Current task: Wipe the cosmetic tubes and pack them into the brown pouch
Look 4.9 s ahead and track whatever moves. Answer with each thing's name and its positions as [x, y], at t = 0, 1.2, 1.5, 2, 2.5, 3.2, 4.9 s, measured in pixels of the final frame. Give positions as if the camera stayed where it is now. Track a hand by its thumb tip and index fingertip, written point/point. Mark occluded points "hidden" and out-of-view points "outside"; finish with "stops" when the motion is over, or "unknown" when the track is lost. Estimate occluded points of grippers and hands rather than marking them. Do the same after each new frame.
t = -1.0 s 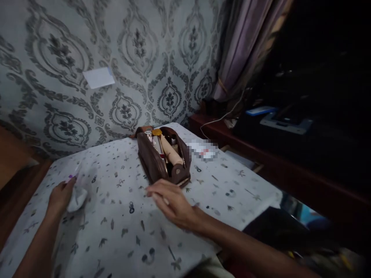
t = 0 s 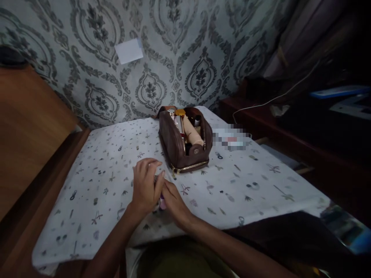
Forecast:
pink and white cosmetic tube: [162, 199] [132, 176] [146, 175] [139, 177] [145, 166] [193, 125] [189, 123]
white wipe: [157, 204] [118, 164] [123, 169] [129, 175] [134, 176] [171, 125] hidden
left hand: [159, 169]/[161, 165] [119, 161]/[121, 158] [142, 169]/[149, 163] [124, 163]/[130, 165] [141, 152]/[136, 153] [186, 110]/[177, 111] [186, 112]/[186, 113]

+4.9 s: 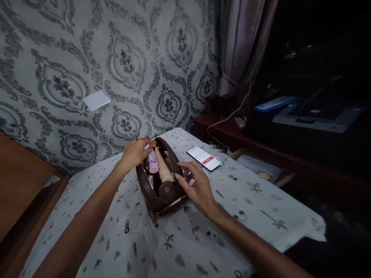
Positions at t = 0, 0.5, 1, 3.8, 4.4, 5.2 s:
right hand: [177, 174]/[175, 165] [177, 175]/[174, 168] [176, 175]/[175, 164] [153, 140]/[149, 138] [147, 143]/[145, 143] [142, 147]/[140, 143]

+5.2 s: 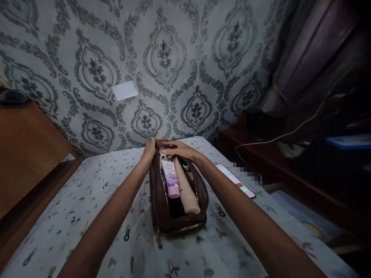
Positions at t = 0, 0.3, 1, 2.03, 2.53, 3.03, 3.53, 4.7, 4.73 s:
right hand: [161, 151]/[159, 146] [161, 152]/[158, 146] [163, 149]/[166, 138] [166, 141]/[164, 139] [164, 139]/[162, 137] [165, 138]/[163, 135] [166, 148]/[163, 145] [184, 184]/[178, 167] [184, 184]/[177, 167]

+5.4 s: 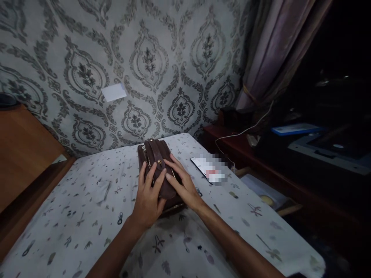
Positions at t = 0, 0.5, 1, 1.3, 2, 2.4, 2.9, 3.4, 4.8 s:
left hand: [164, 189]/[168, 169] [143, 152]/[146, 145] [148, 153]/[148, 143] [149, 154]/[150, 143] [147, 151]/[149, 143] [137, 152]/[140, 142] [137, 141]/[144, 148] [146, 140]/[147, 142] [148, 138]/[147, 140]
right hand: [167, 172]/[163, 159] [167, 174]/[164, 160] [167, 174]/[163, 161] [158, 149]/[158, 139] [148, 147]/[149, 143] [145, 161]/[145, 143] stops

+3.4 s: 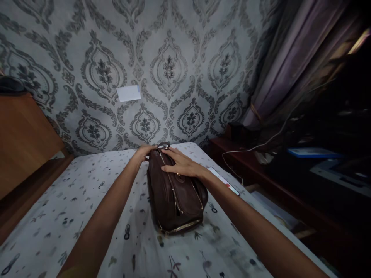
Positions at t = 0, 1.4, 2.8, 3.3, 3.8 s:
right hand: [160, 169]/[160, 150] [160, 168]/[161, 152] [164, 188]/[170, 166] [164, 189]/[170, 167] [169, 187]/[171, 168]

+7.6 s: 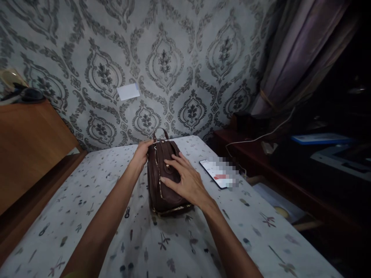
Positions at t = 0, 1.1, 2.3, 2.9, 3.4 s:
left hand: [157, 140]/[156, 142] [157, 152]/[155, 142] [157, 154]/[157, 143] [158, 157]/[158, 156] [156, 159]/[157, 154]
right hand: [162, 177]/[164, 161] [166, 177]/[166, 162] [165, 178]/[166, 162] [166, 178]/[166, 162] [162, 186]/[167, 161]

